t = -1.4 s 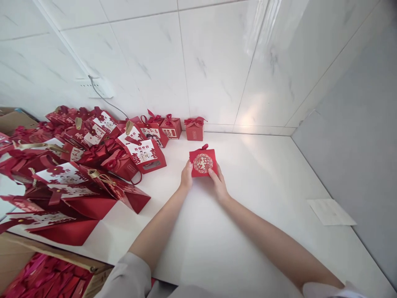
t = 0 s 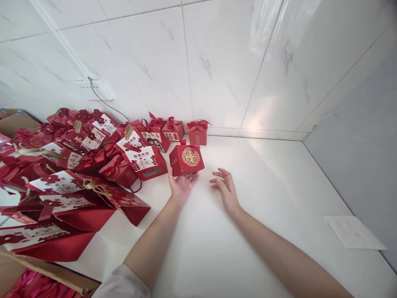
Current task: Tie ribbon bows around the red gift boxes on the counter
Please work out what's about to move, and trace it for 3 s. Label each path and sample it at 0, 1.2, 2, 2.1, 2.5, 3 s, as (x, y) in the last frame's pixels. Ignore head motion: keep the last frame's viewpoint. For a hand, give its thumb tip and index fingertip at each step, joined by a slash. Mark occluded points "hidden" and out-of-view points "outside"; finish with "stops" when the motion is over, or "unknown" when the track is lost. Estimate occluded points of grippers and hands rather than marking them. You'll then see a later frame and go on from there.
red gift box with round gold emblem: (187, 160) (204, 163) (191, 165) (190, 165) (191, 164) (203, 172)
left hand: (172, 167)/(191, 166) (191, 169)/(194, 163) (181, 167)/(201, 165) (181, 167)/(200, 164) (180, 166)/(199, 164) (189, 171)/(194, 164)
right hand: (218, 178)/(218, 170) (214, 186)/(222, 165) (218, 179)/(220, 171) (218, 178)/(219, 171) (217, 178)/(218, 172) (224, 175)/(218, 168)

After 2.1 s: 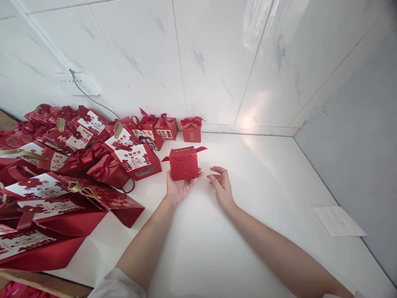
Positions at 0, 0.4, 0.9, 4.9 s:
red gift box with round gold emblem: (184, 164) (185, 162) (198, 170) hidden
left hand: (175, 166)/(194, 163) (174, 164)/(194, 162) (183, 170)/(188, 163) unknown

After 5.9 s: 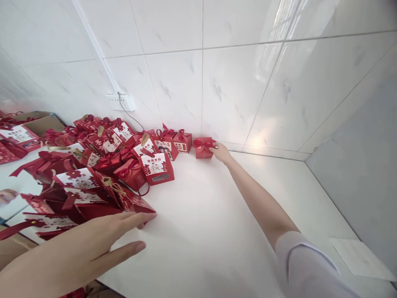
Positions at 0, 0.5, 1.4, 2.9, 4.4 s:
red gift box with gold characters and ribbon: (203, 148) (209, 181) (224, 182) (219, 201) (217, 204)
left hand: (115, 237)/(115, 214) (215, 189)/(204, 165) (212, 169)/(212, 163) (167, 190)/(167, 182) (203, 202)/(189, 206)
right hand: (211, 149)/(210, 149) (232, 177)/(228, 175) (237, 184)/(239, 193) (281, 187)/(276, 185) (227, 189)/(233, 198)

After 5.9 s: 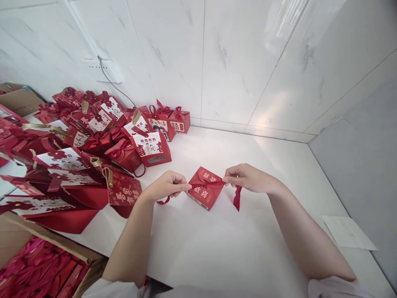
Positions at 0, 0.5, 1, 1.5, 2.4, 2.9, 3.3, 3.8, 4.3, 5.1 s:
left hand: (191, 189)/(182, 194) (184, 203)/(185, 205) (187, 192)/(187, 201) (189, 187)/(185, 196) (191, 185)/(187, 196) (190, 191)/(185, 200) (192, 185)/(184, 199) (195, 179)/(186, 192) (198, 180)/(186, 191) (196, 175)/(192, 185)
right hand: (224, 179)/(231, 188) (241, 184)/(239, 189) (229, 192)/(238, 195) (233, 189)/(230, 192) (221, 183)/(223, 188) (227, 185)/(231, 191) (224, 193)/(230, 200) (223, 178)/(226, 189) (221, 186)/(222, 196) (222, 182)/(224, 187)

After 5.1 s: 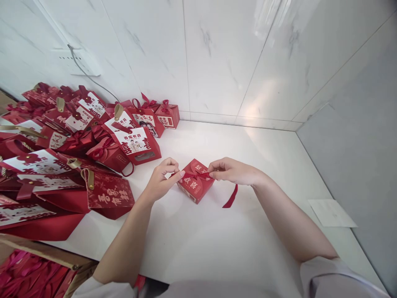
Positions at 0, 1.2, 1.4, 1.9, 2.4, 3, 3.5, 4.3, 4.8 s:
red gift box with gold characters and ribbon: (196, 181) (201, 183) (200, 184) (201, 185) (201, 186) (200, 185) (202, 190) (203, 183) (197, 183)
left hand: (183, 171)/(180, 182) (191, 175)/(190, 184) (187, 181)/(183, 190) (190, 184)/(190, 190) (197, 173)/(197, 176) (185, 178)/(175, 189) (185, 195)/(183, 199) (191, 169)/(193, 172) (193, 168)/(191, 172)
right hand: (209, 176)/(212, 181) (210, 176)/(216, 179) (216, 176)/(220, 179) (217, 176)/(219, 180) (220, 181)/(218, 181) (213, 168)/(214, 183) (215, 179)/(218, 185) (217, 167)/(216, 171) (209, 164)/(208, 171)

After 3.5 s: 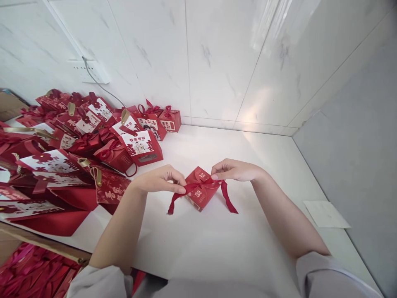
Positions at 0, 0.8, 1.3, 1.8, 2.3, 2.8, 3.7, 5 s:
red gift box with gold characters and ribbon: (201, 188) (202, 181) (197, 182) (196, 183) (198, 177) (202, 177) (204, 179) (202, 184)
left hand: (185, 192)/(184, 196) (192, 169)/(193, 172) (193, 168)/(192, 172) (197, 171)/(200, 175) (186, 170)/(182, 176) (198, 174)/(192, 180) (195, 175)/(192, 176) (192, 190)/(191, 190)
right hand: (213, 178)/(216, 185) (216, 167)/(215, 171) (208, 164)/(207, 171) (203, 169)/(204, 175) (211, 165)/(212, 170) (211, 177)/(214, 181) (209, 176)/(214, 179) (212, 176)/(212, 178)

